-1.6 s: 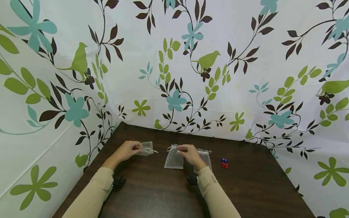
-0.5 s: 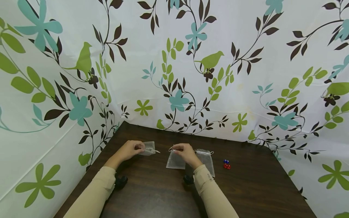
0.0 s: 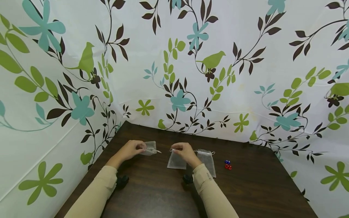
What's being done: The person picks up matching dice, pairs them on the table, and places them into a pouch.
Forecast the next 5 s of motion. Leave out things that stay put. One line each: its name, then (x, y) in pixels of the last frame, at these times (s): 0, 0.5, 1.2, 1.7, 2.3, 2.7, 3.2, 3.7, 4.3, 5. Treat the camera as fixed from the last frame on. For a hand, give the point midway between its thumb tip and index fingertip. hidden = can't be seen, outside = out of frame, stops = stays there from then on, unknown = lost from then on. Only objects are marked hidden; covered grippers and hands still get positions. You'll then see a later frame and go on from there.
pair of white dice: (173, 150) (170, 149) (166, 149) (164, 149) (161, 149) (160, 149) (158, 149) (156, 149) stops
right hand: (170, 151) (167, 151) (163, 150) (161, 151) (158, 150) (156, 151) (154, 151) (151, 151) stops

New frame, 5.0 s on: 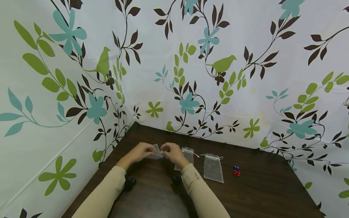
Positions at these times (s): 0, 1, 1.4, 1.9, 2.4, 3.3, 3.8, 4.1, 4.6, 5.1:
sheer white drawstring pouch: (156, 153) (156, 154) (156, 154) (155, 154) (153, 154) (150, 150) (152, 150) stops
pair of white dice: (162, 151) (157, 157) (157, 158) (155, 158) (153, 158) (151, 154) (155, 160) (159, 162) stops
left hand: (153, 156) (153, 156) (152, 156) (152, 157) (151, 156) (149, 147) (149, 141) (147, 143) (144, 145) (142, 144)
right hand: (159, 153) (158, 152) (156, 152) (155, 152) (155, 151) (155, 152) (160, 144) (161, 144) (163, 145) (164, 144)

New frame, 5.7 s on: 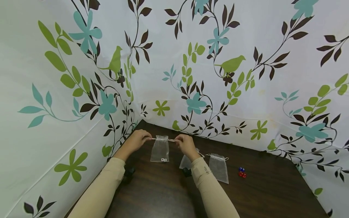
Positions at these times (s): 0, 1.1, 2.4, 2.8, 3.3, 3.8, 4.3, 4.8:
sheer white drawstring pouch: (186, 161) (186, 161) (186, 161) (186, 161) (186, 161) (186, 161) (197, 155) (197, 155)
left hand: (149, 140) (147, 139) (149, 144) (157, 137) (175, 145) (184, 152) (186, 155) (186, 155)
right hand: (173, 142) (175, 145) (176, 149) (184, 145) (199, 152) (199, 158) (196, 158) (196, 157)

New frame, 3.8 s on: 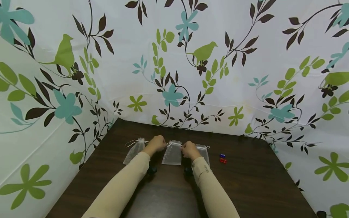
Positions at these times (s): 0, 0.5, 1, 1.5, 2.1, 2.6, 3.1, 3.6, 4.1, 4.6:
sheer white drawstring pouch: (173, 153) (172, 153) (173, 153) (172, 152) (171, 151) (171, 147) (173, 144) (175, 140) (175, 145) (175, 147)
left hand: (164, 148) (167, 151) (166, 151) (166, 150) (167, 146) (167, 141) (168, 140) (168, 140) (167, 147) (166, 151)
right hand: (180, 152) (178, 152) (177, 152) (176, 151) (177, 148) (177, 143) (178, 143) (179, 141) (178, 148) (179, 154)

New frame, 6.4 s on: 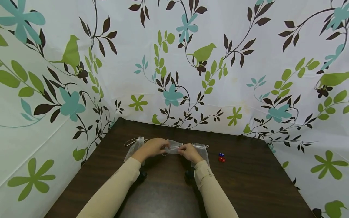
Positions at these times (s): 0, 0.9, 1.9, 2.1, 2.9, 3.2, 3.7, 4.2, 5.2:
right hand: (176, 154) (176, 157) (180, 152) (185, 151) (201, 149) (206, 149) (214, 149) (218, 151) (219, 154)

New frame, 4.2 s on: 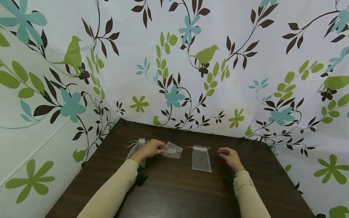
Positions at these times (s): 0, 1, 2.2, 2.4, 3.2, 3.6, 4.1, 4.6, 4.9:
pair of blue dice: hidden (222, 155) (222, 156) (222, 156) (220, 153) (219, 151) (217, 150) (215, 150) (214, 150)
right hand: (219, 154) (220, 156) (220, 157) (221, 158) (219, 153) (217, 152) (216, 151) (214, 151) (213, 150)

